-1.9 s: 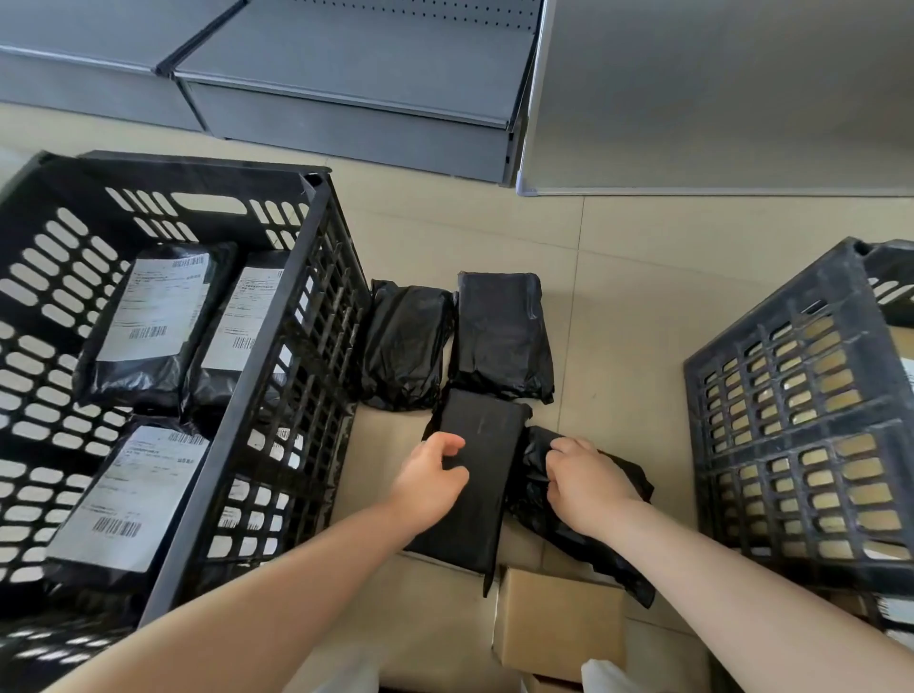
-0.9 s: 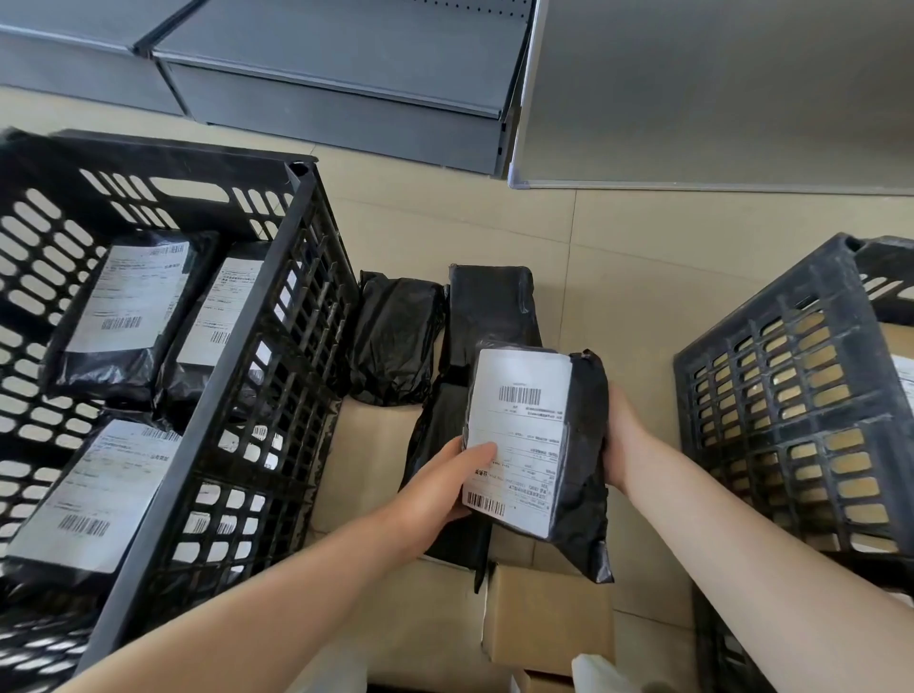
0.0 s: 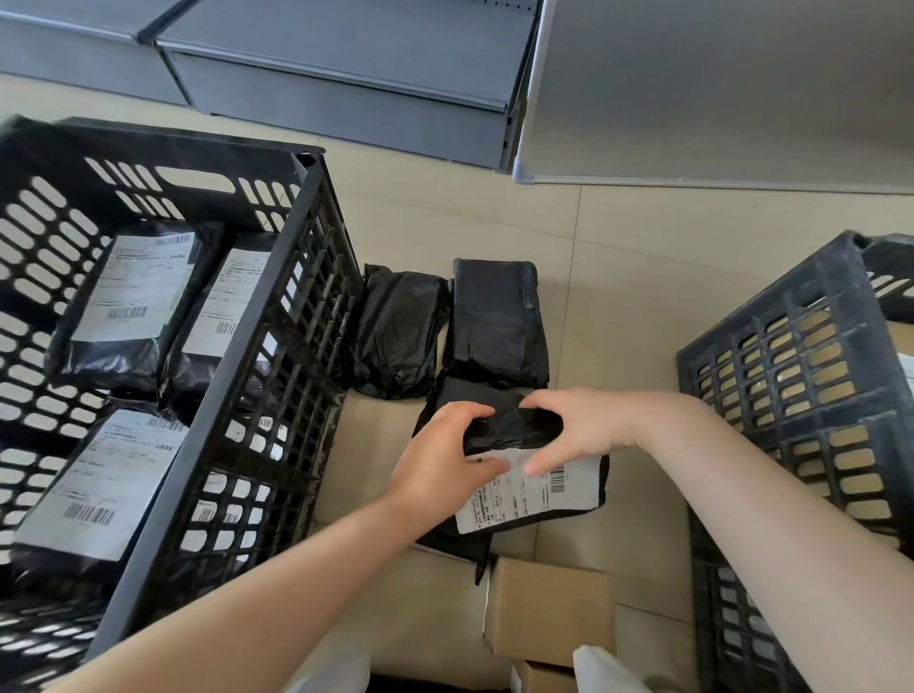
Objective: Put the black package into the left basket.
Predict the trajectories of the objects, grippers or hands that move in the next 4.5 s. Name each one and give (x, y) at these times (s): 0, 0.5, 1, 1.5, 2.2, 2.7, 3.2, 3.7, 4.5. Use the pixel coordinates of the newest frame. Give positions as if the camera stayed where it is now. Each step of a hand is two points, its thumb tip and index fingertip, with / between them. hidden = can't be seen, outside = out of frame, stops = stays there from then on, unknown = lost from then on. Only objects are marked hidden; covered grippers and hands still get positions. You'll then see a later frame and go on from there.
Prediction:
black plastic package with white label: (528, 469) (559, 394) (507, 362) (467, 291) (87, 220) (134, 389) (136, 422) (133, 510) (179, 502)
left hand: (506, 457)/(491, 403) (506, 429)/(452, 385) (473, 389)/(440, 356) (433, 324)/(404, 289) (78, 304)/(46, 263) (109, 441)/(113, 421) (152, 373)/(143, 368) (163, 448)/(157, 445) (206, 457)/(164, 447)
right hand: (526, 464)/(515, 405) (577, 396)/(571, 396) (515, 374)/(506, 361) (482, 309)/(470, 315) (275, 291)/(308, 273) (224, 358)/(225, 313) stops

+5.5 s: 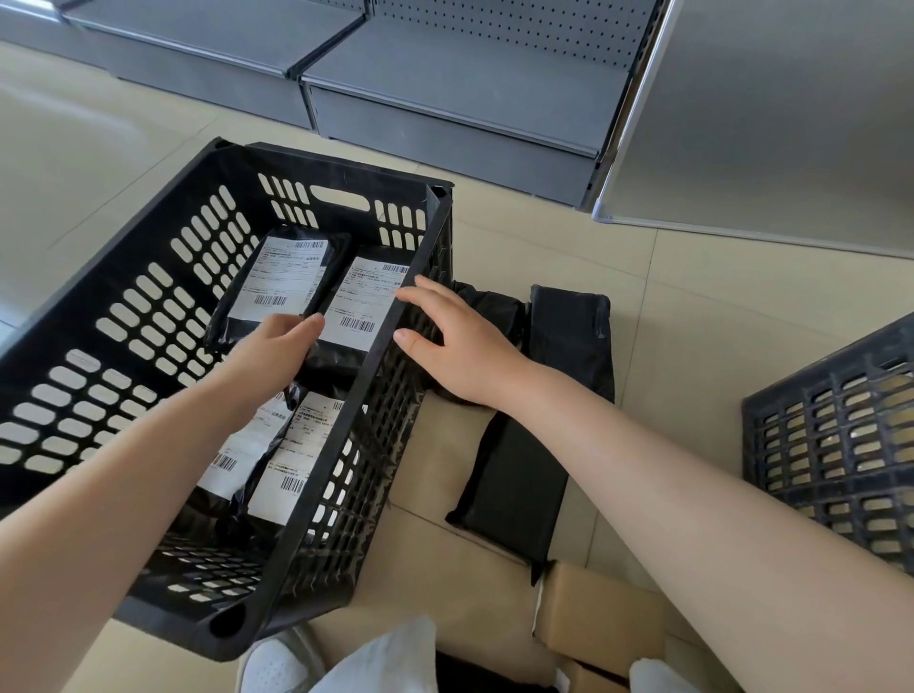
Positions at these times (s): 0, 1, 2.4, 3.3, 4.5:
long black plastic package with white label: (514, 483) (514, 483) (555, 474) (572, 447) (555, 350)
left hand: (323, 310)/(313, 314) (481, 460)/(467, 437) (529, 503)/(543, 493) (522, 461)/(530, 468) (508, 364)/(509, 350)
right hand: (399, 327)/(398, 285) (583, 465)/(593, 445) (545, 447)/(585, 456) (594, 424)/(568, 437) (615, 397)/(591, 391)

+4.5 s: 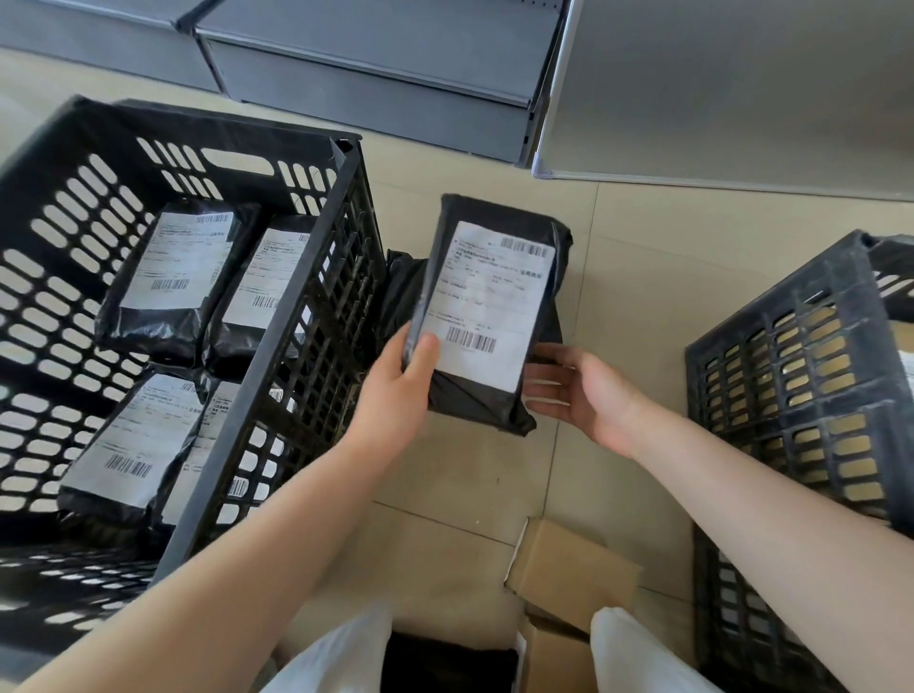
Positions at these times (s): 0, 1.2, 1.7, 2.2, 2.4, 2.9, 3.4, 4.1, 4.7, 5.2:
long black plastic package with white label: (486, 312) (122, 319) (120, 386) (119, 440) (109, 454) (122, 456) (135, 454) (128, 439) stops
left hand: (428, 330)/(433, 315) (12, 342)/(48, 356) unknown
right hand: (553, 355)/(530, 351) (244, 358)/(288, 349) (244, 357)/(286, 351) (241, 356)/(276, 351) (240, 355)/(274, 352) (239, 355)/(274, 350) (236, 349)/(274, 344) (295, 295)/(352, 283) (497, 269)/(499, 297) (558, 323)/(551, 315)

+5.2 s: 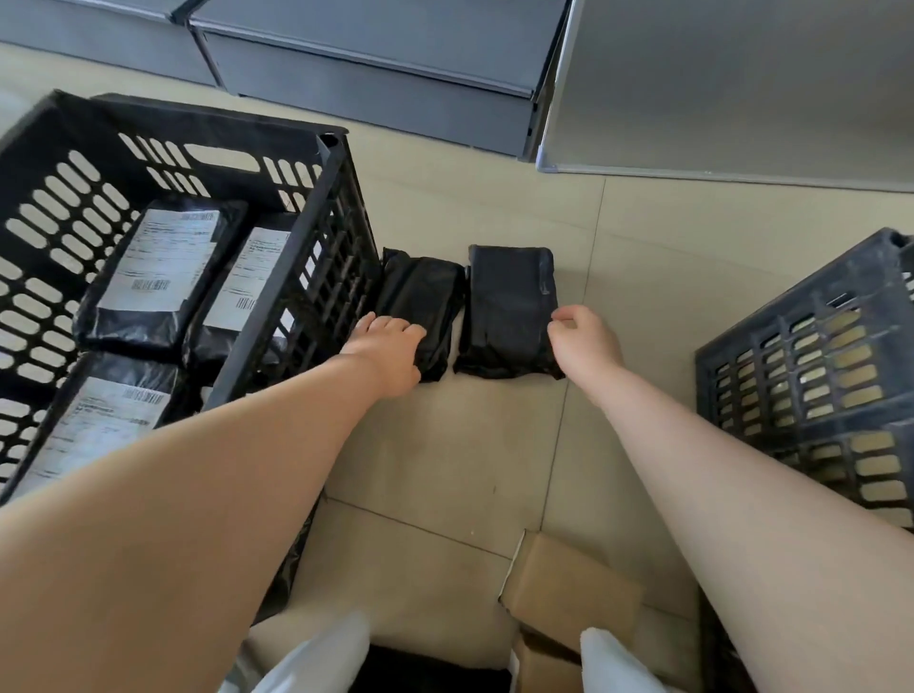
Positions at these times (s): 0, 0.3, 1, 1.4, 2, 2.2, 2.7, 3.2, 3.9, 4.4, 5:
flat black plastic package with white label: (510, 312) (510, 312) (510, 312) (518, 321) (552, 405) (558, 407) (569, 374) (536, 350) (549, 307) (467, 241) (478, 325)
left hand: (416, 364)/(420, 321) (448, 387)/(455, 343) (469, 411)/(471, 366) (457, 413)/(458, 371) (490, 442)/(495, 414) (494, 455)/(511, 429) (484, 412)/(482, 415) (507, 368)/(515, 381) (504, 319)/(484, 295) (392, 228)/(393, 200) (413, 241)/(386, 195)
right hand: (557, 327)/(550, 317) (546, 375)/(532, 337) (546, 407)/(525, 375) (545, 404)/(540, 394) (514, 390)/(572, 364) (506, 405)/(577, 366) (555, 361)/(588, 346) (565, 356)/(535, 342) (597, 293)/(569, 304) (558, 172)/(594, 174) (495, 286)/(501, 290)

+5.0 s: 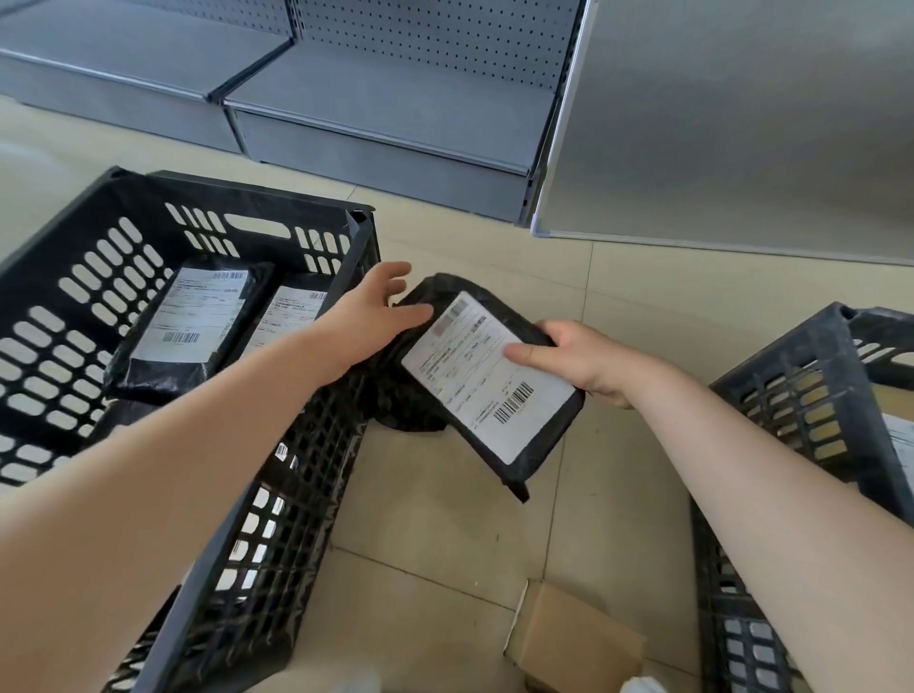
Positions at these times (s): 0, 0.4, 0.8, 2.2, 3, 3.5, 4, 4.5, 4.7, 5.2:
flat black plastic package with white label: (486, 379) (508, 328) (443, 267) (181, 415) (155, 504) (170, 508) (167, 512) (257, 461) stops
left hand: (434, 307)/(409, 265) (472, 330)/(443, 315) (390, 278)/(389, 252) (210, 411)/(182, 399) (202, 495)/(165, 424) (279, 482)/(255, 405) (280, 485)/(257, 410) (245, 391)/(239, 358) (265, 296)/(262, 257) (421, 364)/(415, 321)
right hand: (505, 346)/(509, 348) (528, 331)/(524, 340) (485, 269)/(469, 289) (276, 365)/(308, 301) (277, 364)/(307, 300) (278, 364)/(308, 299) (280, 363)/(309, 299) (382, 347)/(399, 306) (439, 349)/(456, 319) (516, 395)/(531, 363)

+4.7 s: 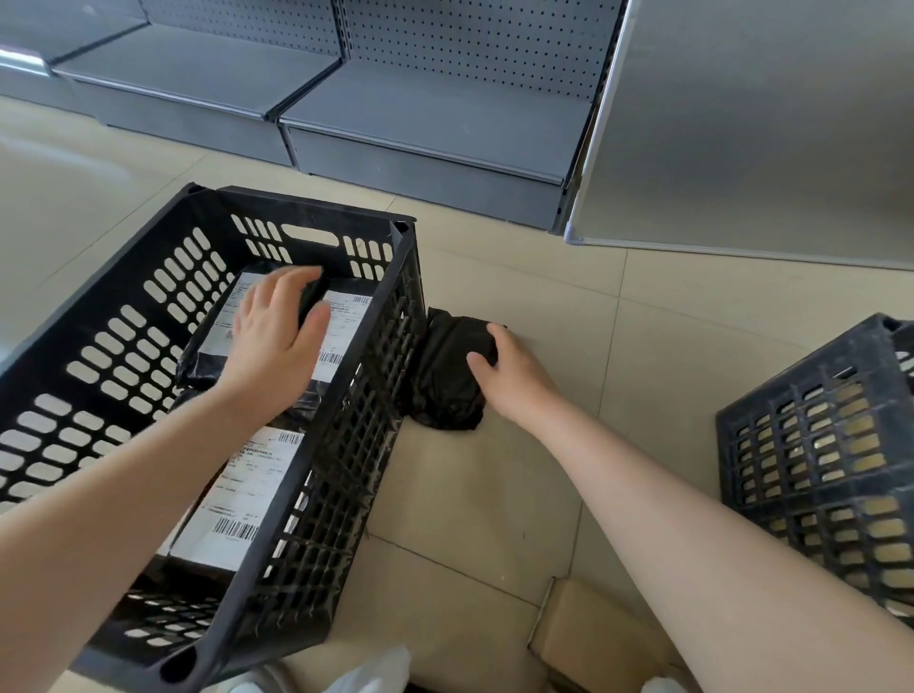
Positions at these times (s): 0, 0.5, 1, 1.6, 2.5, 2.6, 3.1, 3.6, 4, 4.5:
wrinkled black plastic package with white label: (451, 370) (451, 370) (451, 370) (493, 404) (521, 431) (527, 422) (548, 397) (537, 390) (505, 323) (385, 261)
left hand: (320, 300)/(318, 265) (455, 365)/(450, 324) (449, 462)/(465, 438) (464, 463)/(480, 467) (463, 448)/(490, 433) (466, 429)/(485, 420) (494, 418)/(514, 414) (505, 372)/(505, 372) (464, 315)/(466, 299) (328, 263)/(347, 255)
right hand: (472, 351)/(488, 323) (545, 397)/(561, 367) (570, 429)/(584, 405) (593, 435)/(587, 406) (580, 431)/(593, 407) (581, 411)/(602, 398) (574, 401)/(568, 389) (553, 377)/(553, 363) (524, 307)/(522, 298) (421, 281)/(397, 286)

